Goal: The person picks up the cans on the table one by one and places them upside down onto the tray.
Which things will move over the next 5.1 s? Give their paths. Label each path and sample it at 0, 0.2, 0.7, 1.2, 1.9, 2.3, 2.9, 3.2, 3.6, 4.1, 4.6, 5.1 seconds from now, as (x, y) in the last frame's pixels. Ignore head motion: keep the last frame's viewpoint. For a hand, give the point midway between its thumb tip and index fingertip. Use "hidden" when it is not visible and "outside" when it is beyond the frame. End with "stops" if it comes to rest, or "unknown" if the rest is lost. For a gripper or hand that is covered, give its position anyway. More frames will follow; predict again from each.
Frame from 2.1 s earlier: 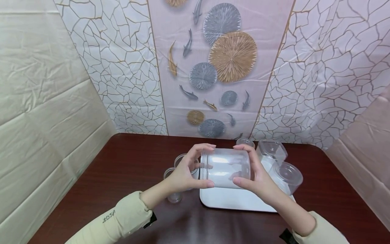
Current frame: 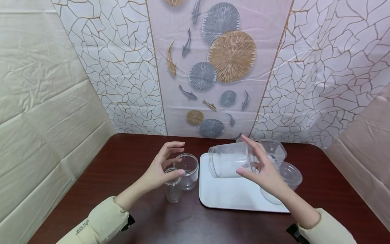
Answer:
large wide clear plastic jar: (232, 161) (232, 160) (236, 159) (238, 160) (240, 164) (241, 166) (244, 171) (245, 173) (245, 175) (246, 178) stops
left hand: (188, 157) (186, 159) (182, 160) (181, 162) (180, 160) (180, 161) (181, 162) (181, 162) (179, 163) stops
right hand: (243, 152) (244, 152) (245, 151) (246, 151) (242, 156) (240, 158) (242, 161) (242, 164) (242, 166) (241, 169) (240, 172) (239, 172)

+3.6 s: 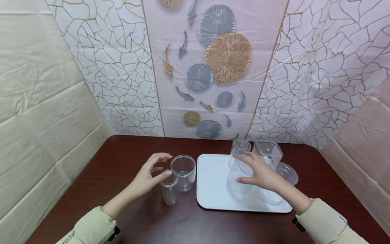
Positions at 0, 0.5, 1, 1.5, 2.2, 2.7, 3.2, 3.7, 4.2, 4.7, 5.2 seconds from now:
left hand: (176, 164) (174, 165) (174, 165) (175, 165) (176, 164) (182, 168) (184, 176) (180, 184) (181, 185) (179, 186) (177, 186)

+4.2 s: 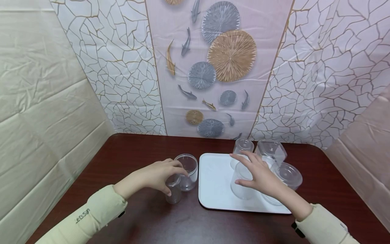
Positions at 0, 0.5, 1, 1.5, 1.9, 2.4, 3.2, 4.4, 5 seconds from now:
slim tall clear plastic jar: (172, 188) (172, 188) (172, 187) (170, 188) (170, 188) (171, 186) (185, 173) (206, 153) (215, 157)
left hand: (183, 185) (181, 185) (179, 186) (178, 185) (176, 185) (177, 182) (185, 170) (199, 155) (206, 157)

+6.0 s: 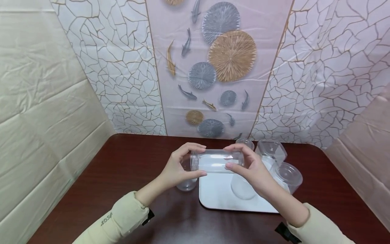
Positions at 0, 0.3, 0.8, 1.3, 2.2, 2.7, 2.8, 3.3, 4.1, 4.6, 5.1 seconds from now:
slim tall clear plastic jar: (217, 161) (216, 162) (217, 162) (218, 163) (215, 154) (213, 147) (213, 147) (215, 146) (215, 149) (216, 153) (215, 155)
left hand: (209, 162) (208, 163) (202, 162) (194, 162) (177, 169) (173, 171) (172, 172) (171, 174) (172, 176) stops
right hand: (228, 156) (226, 157) (228, 155) (227, 157) (220, 148) (217, 141) (216, 141) (215, 144) (214, 144) (213, 149) (213, 152)

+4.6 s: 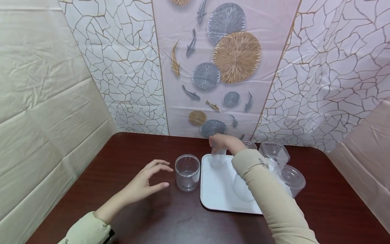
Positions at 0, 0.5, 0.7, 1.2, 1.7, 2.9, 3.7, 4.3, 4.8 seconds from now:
left hand: (176, 177) (175, 178) (175, 179) (175, 180) (175, 180) (178, 179) (179, 176) (182, 178) (185, 171)
right hand: (216, 150) (216, 152) (216, 152) (216, 153) (212, 149) (218, 142) (234, 141) (240, 142) (250, 140)

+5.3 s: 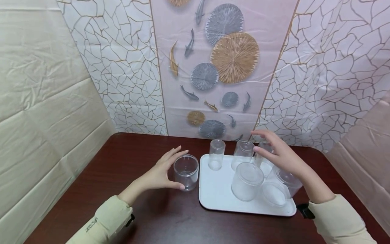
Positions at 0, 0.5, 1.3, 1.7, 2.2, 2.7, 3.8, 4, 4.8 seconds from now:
medium clear plastic jar: (186, 172) (186, 172) (186, 172) (186, 172) (186, 173) (187, 173) (187, 159) (187, 155) (182, 141)
left hand: (190, 168) (193, 164) (203, 163) (201, 169) (198, 175) (198, 175) (192, 159) (191, 156) (183, 140)
right hand: (255, 140) (254, 143) (252, 145) (250, 146) (247, 148) (245, 149) (243, 148) (245, 145) (254, 133)

